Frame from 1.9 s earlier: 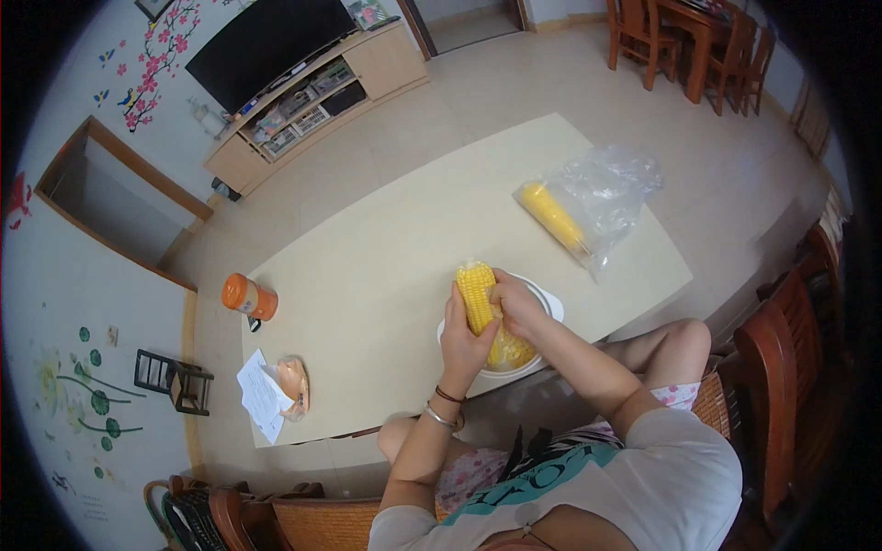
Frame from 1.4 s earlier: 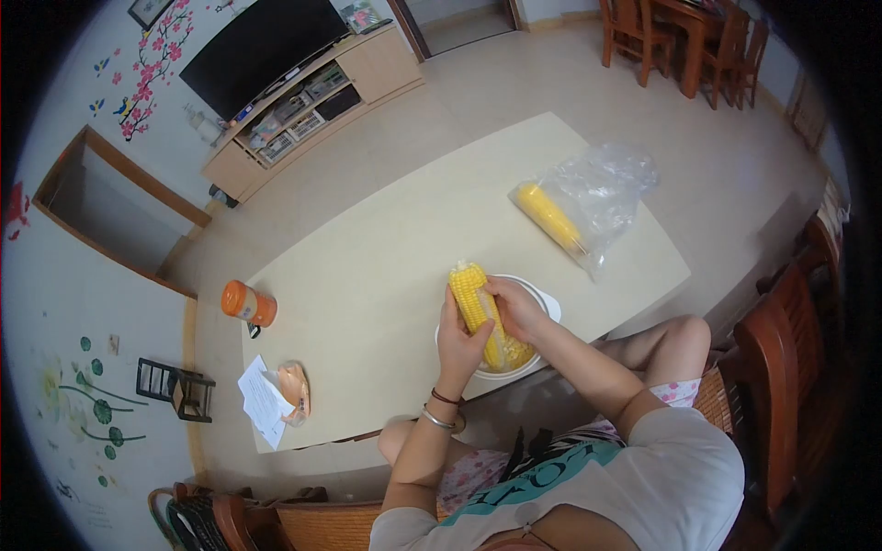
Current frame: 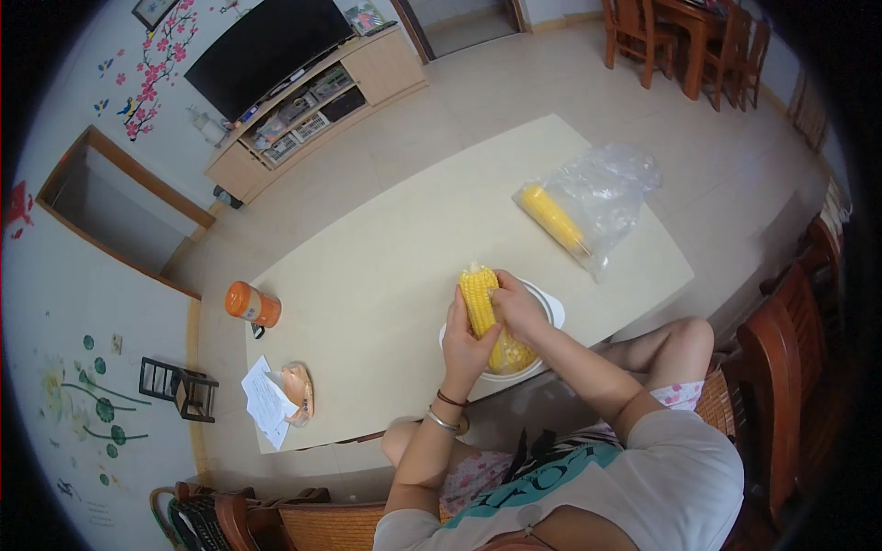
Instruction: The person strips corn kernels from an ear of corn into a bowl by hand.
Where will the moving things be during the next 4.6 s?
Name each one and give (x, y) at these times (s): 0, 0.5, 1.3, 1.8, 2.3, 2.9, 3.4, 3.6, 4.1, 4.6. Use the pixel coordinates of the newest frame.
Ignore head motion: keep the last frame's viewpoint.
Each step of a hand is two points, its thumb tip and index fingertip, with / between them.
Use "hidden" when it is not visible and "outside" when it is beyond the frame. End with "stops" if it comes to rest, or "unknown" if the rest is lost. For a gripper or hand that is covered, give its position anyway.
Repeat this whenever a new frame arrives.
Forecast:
right hand: (488, 293)/(477, 278) (492, 282)/(474, 277) (491, 278)/(475, 275) (494, 281)/(475, 275) (489, 283)/(474, 276) (490, 282)/(473, 272) (486, 281)/(471, 269) (486, 284)/(472, 264) (480, 282)/(472, 258) (476, 275)/(466, 257)

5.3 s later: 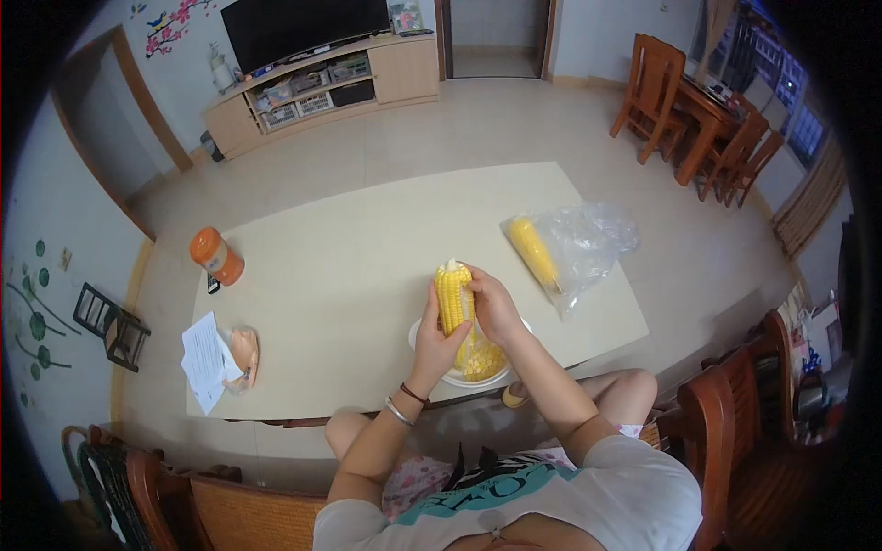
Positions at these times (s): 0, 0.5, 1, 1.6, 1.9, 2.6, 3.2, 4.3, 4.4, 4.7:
right hand: (469, 285)/(451, 265) (466, 295)/(453, 268) (468, 282)/(453, 270) (469, 289)/(454, 267) (468, 274)/(452, 267) (465, 273)/(450, 263) (466, 278)/(451, 262) (465, 275)/(453, 261) (465, 272)/(455, 263) (465, 263)/(458, 263)

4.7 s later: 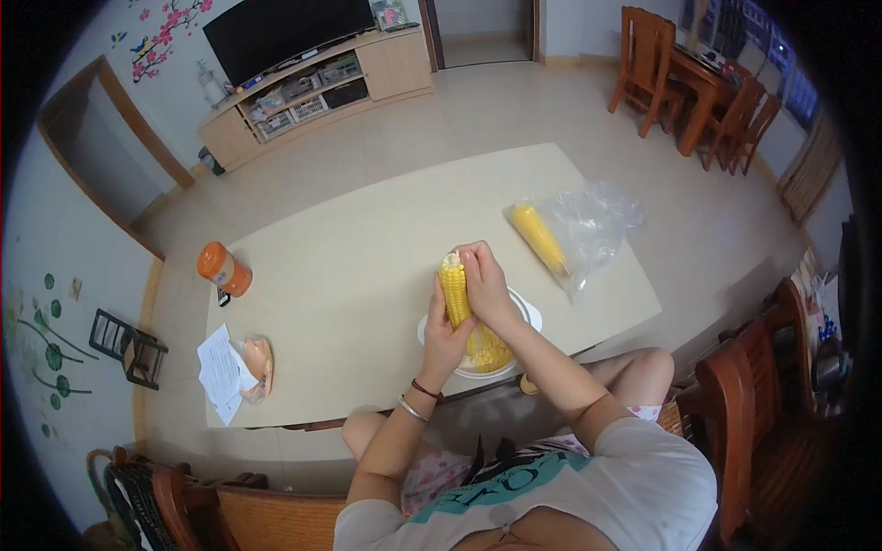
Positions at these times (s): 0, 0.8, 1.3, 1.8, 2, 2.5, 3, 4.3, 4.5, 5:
partly shelled ear of corn: (458, 293) (452, 301) (444, 298) (469, 320) (467, 305) (468, 316) (482, 298) (476, 300) (476, 301) (471, 289)
left hand: (472, 316)/(437, 275) (456, 307)/(426, 269) (437, 300)/(420, 279) (427, 312)/(445, 312) (434, 324)/(452, 310) (479, 344)/(462, 299) (489, 346)/(516, 305) (485, 337)/(463, 286) (482, 337)/(463, 286) (482, 326)/(467, 288)
right hand: (467, 253)/(460, 254) (485, 282)/(483, 280) (472, 338)/(472, 301) (509, 322)/(487, 281) (501, 280)/(495, 237) (480, 294)/(466, 289) (490, 278)/(471, 287) (486, 303)/(477, 284) stops

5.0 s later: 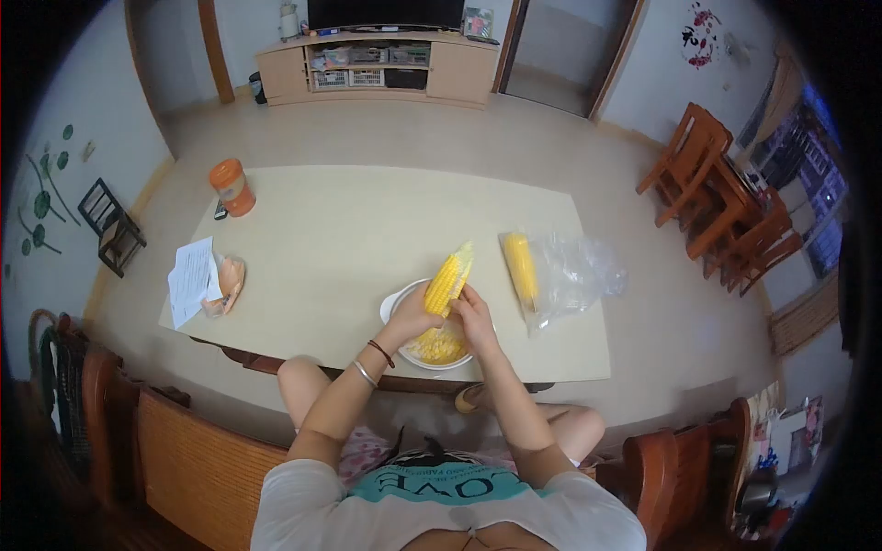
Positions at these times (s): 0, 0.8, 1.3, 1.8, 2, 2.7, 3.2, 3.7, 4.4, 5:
left hand: (441, 321)/(441, 284) (438, 323)/(440, 289) (440, 324)/(440, 290) (439, 325)/(442, 291) (437, 327)/(442, 292) (438, 326)/(442, 292) (439, 323)/(442, 291) (440, 322)/(442, 289) (440, 300)/(444, 286) (445, 287)/(435, 286)

